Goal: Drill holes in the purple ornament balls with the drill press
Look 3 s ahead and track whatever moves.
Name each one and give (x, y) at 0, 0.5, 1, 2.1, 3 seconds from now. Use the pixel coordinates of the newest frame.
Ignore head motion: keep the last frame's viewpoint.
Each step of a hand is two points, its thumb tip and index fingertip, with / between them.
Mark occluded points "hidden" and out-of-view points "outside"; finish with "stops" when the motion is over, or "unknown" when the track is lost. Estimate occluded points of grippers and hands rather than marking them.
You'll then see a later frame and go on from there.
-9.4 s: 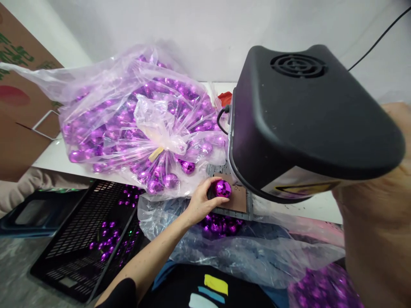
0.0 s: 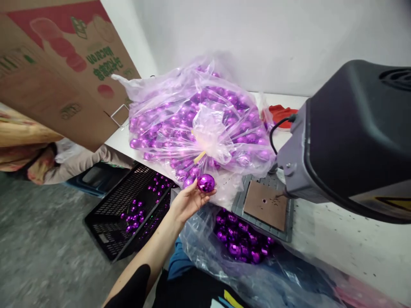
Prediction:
purple ornament ball: hidden (206, 181) (227, 167) (260, 191) (266, 199)
left hand: (200, 179)/(208, 182) (162, 177)/(159, 170) (234, 173)/(235, 163) (267, 199)/(263, 185) (270, 208)/(274, 192)

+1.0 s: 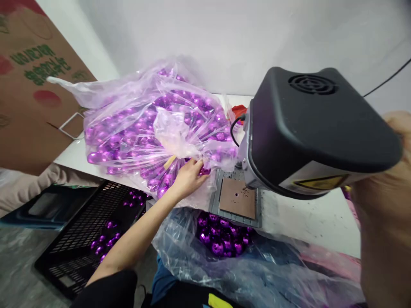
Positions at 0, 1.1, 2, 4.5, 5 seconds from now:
purple ornament ball: (202, 169) (233, 188) (239, 194) (240, 196) hidden
left hand: (207, 175)/(207, 165) (238, 194)/(234, 182) (242, 202)/(243, 186) (247, 202)/(243, 186) (218, 221)/(220, 204)

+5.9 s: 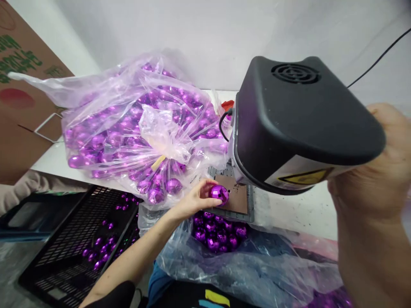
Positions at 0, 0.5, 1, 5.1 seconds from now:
purple ornament ball: (219, 195) (225, 186) (226, 185) hidden
left hand: (222, 201)/(222, 185) (229, 190)/(226, 178) (231, 185)/(228, 182) (173, 181)/(165, 172)
right hand: (331, 116)/(326, 130) (339, 110)/(327, 132) (356, 108)/(324, 128) unknown

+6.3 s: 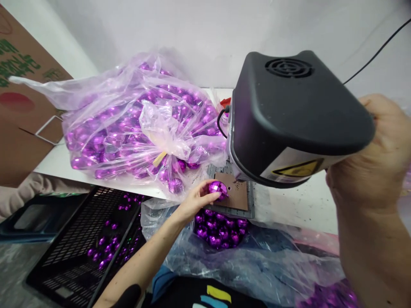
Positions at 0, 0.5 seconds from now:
purple ornament ball: (218, 191) (228, 186)
left hand: (220, 193)/(219, 181) (232, 193)/(231, 179)
right hand: (328, 106)/(323, 126) (337, 103)/(324, 126)

